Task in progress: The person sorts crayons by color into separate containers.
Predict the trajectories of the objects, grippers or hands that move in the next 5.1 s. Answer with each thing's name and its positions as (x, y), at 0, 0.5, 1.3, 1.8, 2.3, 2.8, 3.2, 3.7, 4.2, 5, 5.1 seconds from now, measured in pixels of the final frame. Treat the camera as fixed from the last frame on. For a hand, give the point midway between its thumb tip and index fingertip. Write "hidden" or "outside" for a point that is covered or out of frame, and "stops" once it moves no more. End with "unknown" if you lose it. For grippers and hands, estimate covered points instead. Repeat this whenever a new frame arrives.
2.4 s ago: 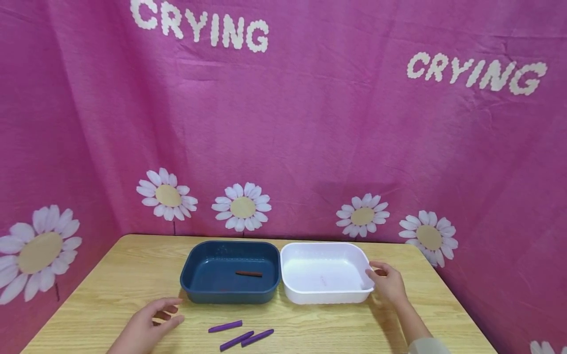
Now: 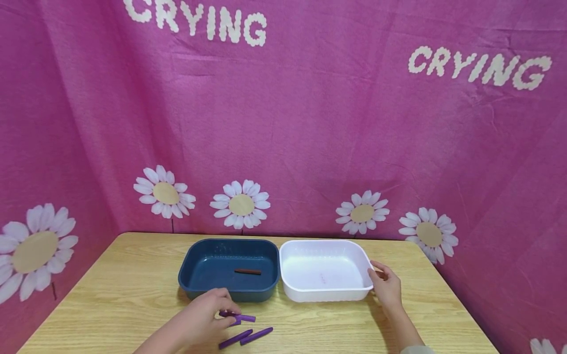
purple crayon: (240, 317) (258, 298) (279, 282) (292, 276) (302, 277) (310, 278) (315, 279) (317, 276) hidden hidden hidden
left hand: (245, 314) (263, 294) (283, 278) (295, 274) (304, 274) (311, 276) (315, 276) (317, 273) (317, 274) (310, 277) (307, 277)

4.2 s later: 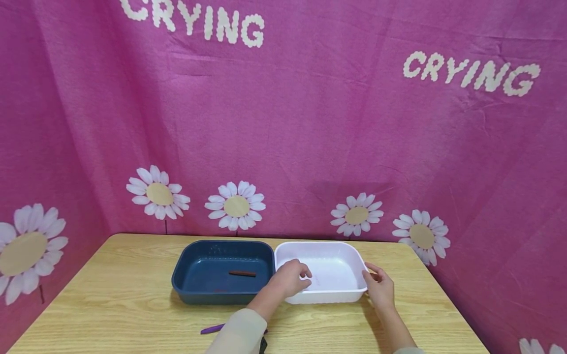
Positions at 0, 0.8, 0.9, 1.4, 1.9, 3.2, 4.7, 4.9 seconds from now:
purple crayon: (214, 329) (214, 329) (214, 329) (214, 329) (214, 329) (223, 329) (228, 320) (234, 316)
left hand: (313, 276) (305, 278) (303, 278) (288, 283) (270, 289) (228, 318) (232, 315) (238, 310)

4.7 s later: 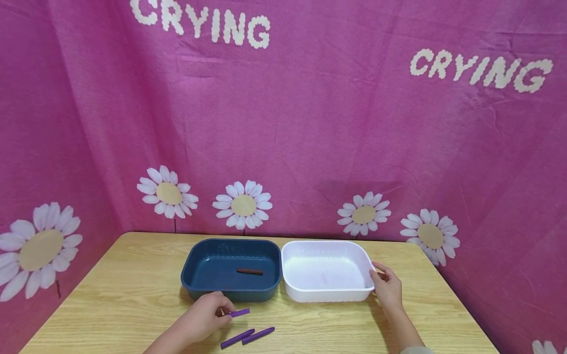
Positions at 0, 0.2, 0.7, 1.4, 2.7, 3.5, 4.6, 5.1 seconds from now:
purple crayon: (236, 314) (241, 310) (255, 299) (272, 284) (301, 279) (315, 276) hidden hidden
left hand: (240, 312) (245, 308) (259, 297) (275, 282) (303, 276) (315, 275) stops

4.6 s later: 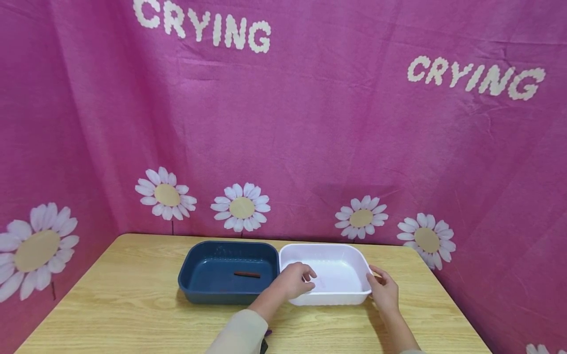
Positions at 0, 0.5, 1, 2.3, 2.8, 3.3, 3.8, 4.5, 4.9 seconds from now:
purple crayon: (238, 338) (238, 338) (238, 338) (238, 338) (238, 338) (238, 337) (239, 339) (239, 335) (242, 326)
left hand: (317, 278) (313, 277) (303, 277) (266, 302) (249, 320) (244, 335) (243, 337) (242, 334) (246, 325)

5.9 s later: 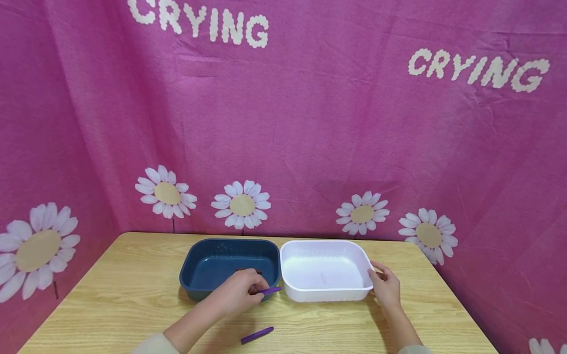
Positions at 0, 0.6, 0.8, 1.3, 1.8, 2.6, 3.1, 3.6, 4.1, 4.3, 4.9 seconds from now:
purple crayon: (268, 292) (287, 280) (291, 278) (300, 277) (306, 276) (314, 275) (310, 287) stops
left hand: (270, 289) (289, 278) (293, 275) (302, 274) (307, 275) (314, 274) (314, 271) (309, 270) (300, 275) (294, 278) (280, 296)

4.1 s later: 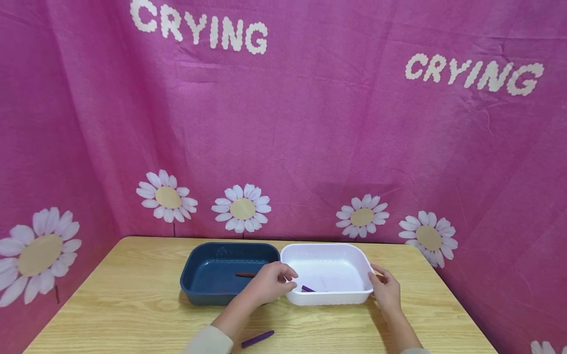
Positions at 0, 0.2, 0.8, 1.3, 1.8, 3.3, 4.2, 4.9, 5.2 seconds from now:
purple crayon: (258, 338) (258, 338) (258, 338) (258, 338) (259, 337) (275, 314) (295, 286) (304, 278) (306, 277)
left hand: (300, 278) (294, 281) (280, 299) (268, 319) (263, 331) (277, 310) (295, 284) (305, 276) (307, 275)

